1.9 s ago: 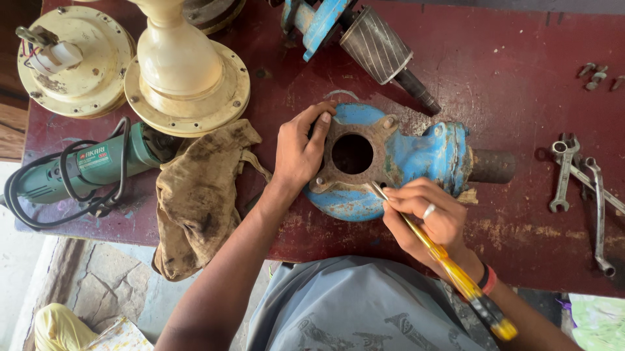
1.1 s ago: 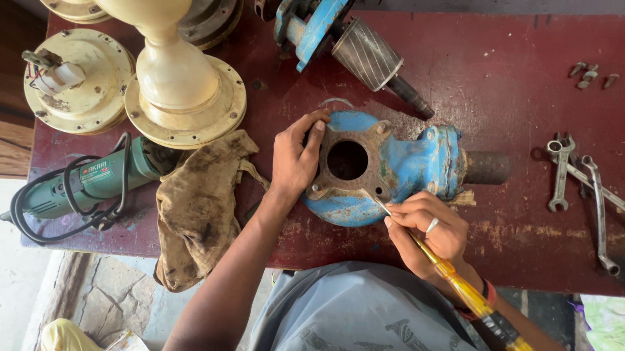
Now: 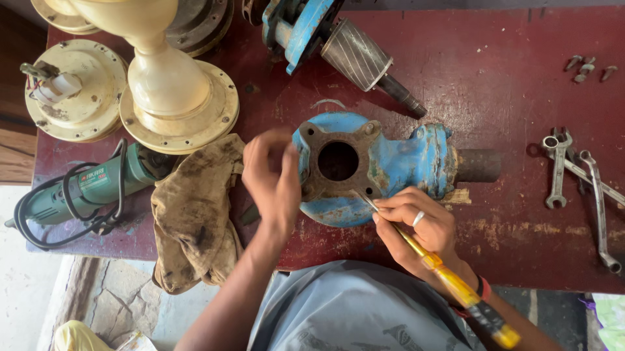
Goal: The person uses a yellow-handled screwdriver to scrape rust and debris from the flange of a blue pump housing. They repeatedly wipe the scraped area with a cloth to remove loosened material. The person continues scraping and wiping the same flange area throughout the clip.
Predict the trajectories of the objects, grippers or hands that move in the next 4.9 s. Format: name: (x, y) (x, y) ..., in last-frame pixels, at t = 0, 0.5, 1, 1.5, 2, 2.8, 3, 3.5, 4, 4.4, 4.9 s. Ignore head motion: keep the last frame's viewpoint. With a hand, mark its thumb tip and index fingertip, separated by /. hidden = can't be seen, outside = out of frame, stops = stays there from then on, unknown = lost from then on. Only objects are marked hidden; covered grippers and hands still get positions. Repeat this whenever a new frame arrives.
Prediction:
yellow-handled screwdriver: (437, 267) (423, 269) (425, 272) (426, 267) (430, 270) (435, 272) (433, 267) (433, 273) (431, 266) (426, 261) (437, 268)
left hand: (290, 146)/(288, 137) (363, 194)/(366, 223) (364, 197)/(379, 216) (370, 195)/(384, 216) (372, 198)/(386, 220) (377, 200)/(391, 222) (376, 196)/(389, 218) (378, 200)/(388, 223) (377, 194)/(387, 221) (348, 185)/(350, 199) (304, 132)/(296, 121)
right hand: (376, 215)/(386, 216) (371, 215)/(376, 206) (391, 238)/(394, 222) (397, 235)/(397, 226) (395, 235)/(398, 227) (400, 236)/(403, 231) (402, 235)/(406, 232) (397, 233)/(401, 227) (399, 232)/(402, 228) (397, 230)/(402, 225) (404, 232)/(406, 226)

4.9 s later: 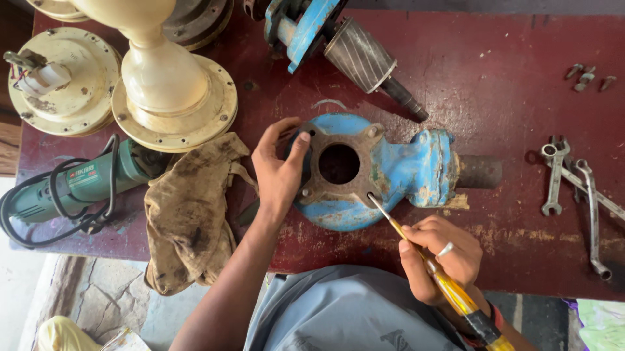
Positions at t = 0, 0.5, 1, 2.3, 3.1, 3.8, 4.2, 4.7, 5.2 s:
yellow-handled screwdriver: (439, 276) (433, 273) (428, 266) (443, 275) (445, 277) (441, 272) (437, 277) (434, 266) (456, 261)
left hand: (306, 132)/(297, 120) (307, 132)/(303, 124) (303, 132)/(304, 120) (303, 131)/(306, 121) (305, 131)/(307, 122) (305, 132)/(307, 121) (305, 131)/(307, 121) (306, 131)/(307, 121) (224, 164)/(198, 136)
right hand: (406, 238)/(408, 232) (382, 218)/(386, 210) (377, 207)/(387, 207) (389, 228)/(399, 230) (390, 229)/(398, 229) (386, 227)/(396, 227) (379, 228)/(388, 228) (378, 218)/(389, 219) (399, 210)/(410, 213)

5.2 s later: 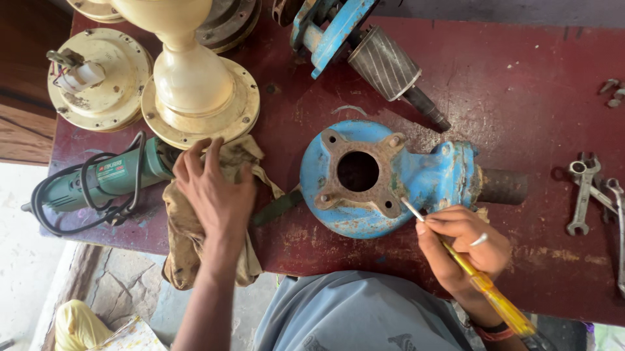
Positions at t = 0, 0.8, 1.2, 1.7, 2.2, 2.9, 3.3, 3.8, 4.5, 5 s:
stained beige cloth: (200, 214) (258, 225) (260, 227) (256, 227) (258, 230) (271, 247) (260, 211) (254, 227) (199, 218) (201, 222)
left hand: (243, 164)/(220, 136) (360, 224)/(369, 204) (374, 242)/(366, 233) (360, 243)/(370, 226) (372, 236)/(357, 233) (347, 238)/(354, 221) (352, 159)/(316, 137) (312, 196)/(302, 199) (218, 185)/(180, 134) (209, 237)/(223, 176)

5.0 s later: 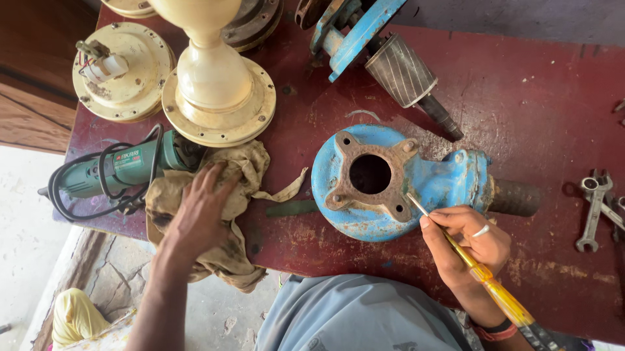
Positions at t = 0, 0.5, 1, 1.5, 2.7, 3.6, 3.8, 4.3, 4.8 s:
yellow-handled screwdriver: (484, 276) (483, 276) (477, 277) (452, 275) (396, 276) (418, 227) (409, 213) (414, 196) (401, 217)
stained beige cloth: (213, 214) (185, 211) (215, 203) (201, 200) stops
dark green flat strip: (291, 209) (291, 209) (291, 209) (299, 210) (310, 162) (317, 145) (315, 141) hidden hidden
left hand: (219, 229)/(237, 170) (172, 197)/(174, 178) (223, 226)/(226, 191) (295, 218)/(294, 190) (303, 159)/(319, 141) (310, 147)/(317, 136) (313, 146)/(316, 127) (339, 179)/(335, 120) (352, 181)/(355, 135)
right hand: (425, 218)/(435, 218) (424, 219)/(430, 217) (423, 224)/(432, 226) (405, 215)/(416, 217) (354, 221)/(363, 226) (362, 175)/(368, 172) (356, 168)/(366, 168) (354, 165)/(360, 163) (359, 173)/(361, 168)

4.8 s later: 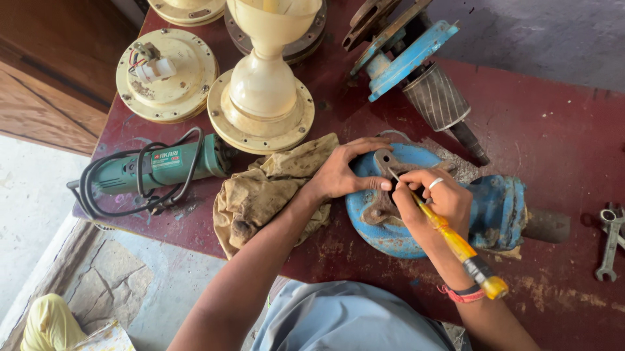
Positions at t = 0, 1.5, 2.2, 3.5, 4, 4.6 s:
yellow-handled screwdriver: (444, 230) (452, 220) (431, 241) (426, 229) (432, 235) (432, 237)
right hand: (402, 184)/(404, 180) (404, 182)/(410, 185) (395, 195)/(404, 189) (391, 196)/(399, 188) stops

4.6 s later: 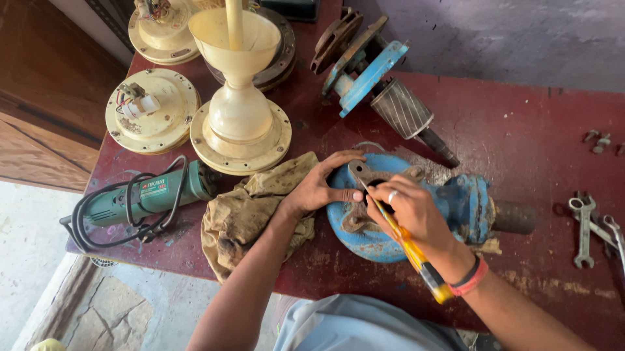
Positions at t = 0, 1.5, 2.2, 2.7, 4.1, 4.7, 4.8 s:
yellow-handled screwdriver: (404, 237) (402, 240) (397, 234) (398, 241) (415, 230) (408, 218) (414, 225)
right hand: (362, 199)/(366, 190) (368, 205)/(375, 196) (365, 202)/(373, 194) (368, 201)/(375, 192) (372, 196)/(378, 187) stops

